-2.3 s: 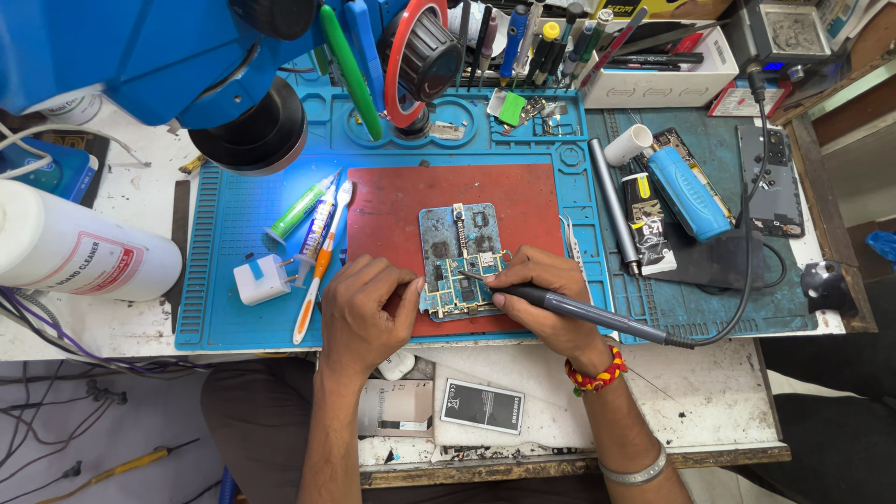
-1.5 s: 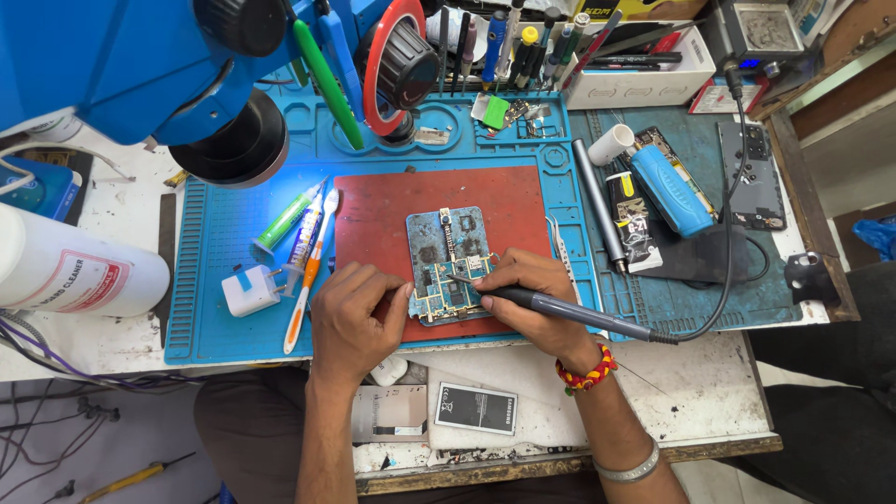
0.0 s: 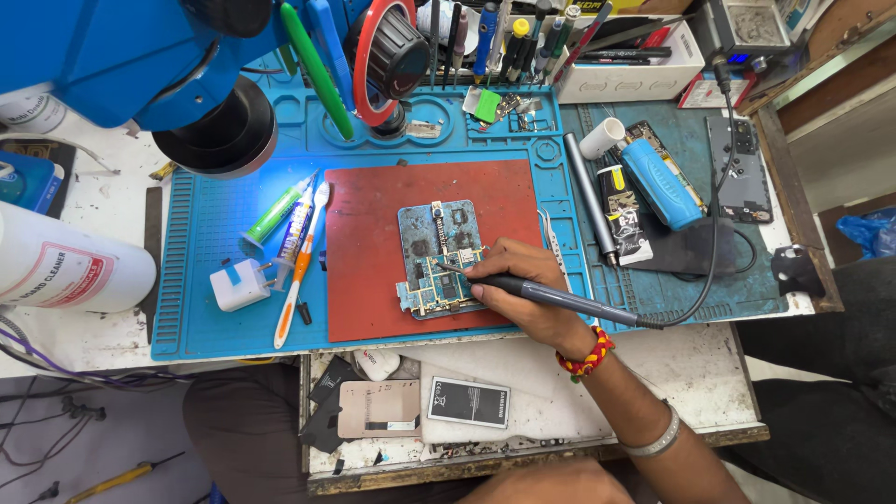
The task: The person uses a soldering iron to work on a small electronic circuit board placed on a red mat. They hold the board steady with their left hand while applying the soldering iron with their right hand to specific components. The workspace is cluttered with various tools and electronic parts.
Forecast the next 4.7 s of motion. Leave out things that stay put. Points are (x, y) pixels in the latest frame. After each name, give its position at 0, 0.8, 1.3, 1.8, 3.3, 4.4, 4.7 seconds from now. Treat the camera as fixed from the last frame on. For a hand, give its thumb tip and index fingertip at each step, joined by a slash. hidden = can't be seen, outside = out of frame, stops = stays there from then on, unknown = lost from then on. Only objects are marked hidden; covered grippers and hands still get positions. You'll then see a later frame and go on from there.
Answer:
purple banknotes: hidden hidden (795, 450) (746, 489) (459, 478) hidden hidden
left hand: outside/(624, 499) (811, 486)/(817, 477) (808, 481)/(803, 455) outside/(718, 491) (437, 482)/(466, 465) (327, 368)/(300, 348) (325, 369)/(306, 349)

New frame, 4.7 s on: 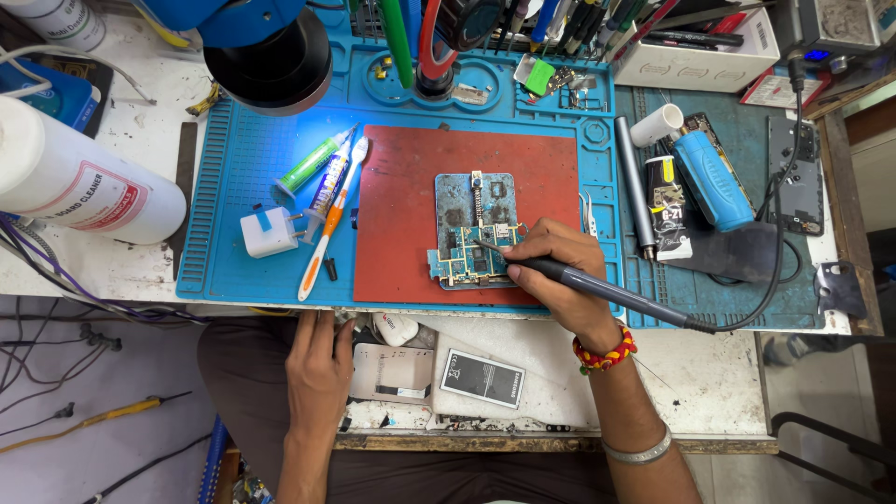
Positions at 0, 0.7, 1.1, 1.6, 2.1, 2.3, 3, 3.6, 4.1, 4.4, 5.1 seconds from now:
left hand: (351, 324)/(334, 302) (427, 231)/(420, 220) (443, 212)/(440, 206) (442, 212)/(439, 209) (442, 214)/(440, 211) (442, 214)/(440, 213) (439, 213)/(438, 211) (439, 213)/(437, 212) (398, 222)/(411, 212) (289, 302)/(328, 255) (423, 222)/(423, 222)

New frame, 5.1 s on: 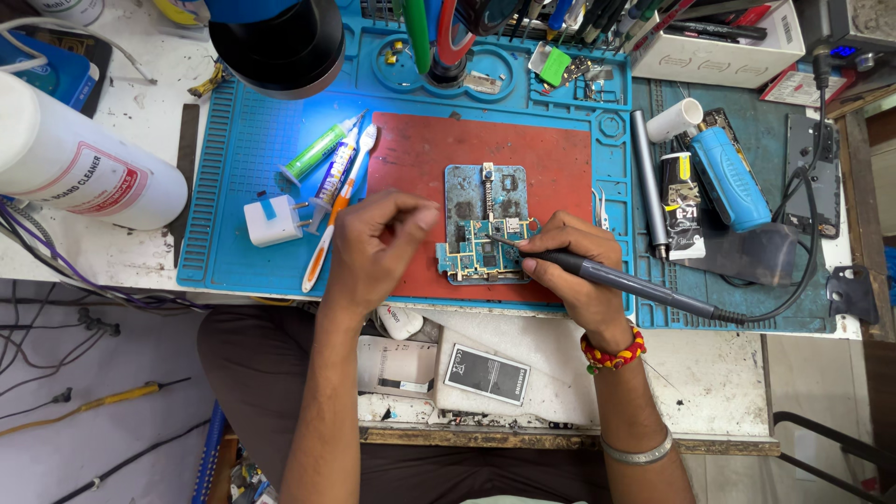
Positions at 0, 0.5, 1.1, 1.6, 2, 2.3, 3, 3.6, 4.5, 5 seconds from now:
left hand: (432, 215)/(432, 216) (439, 229)/(435, 231) stops

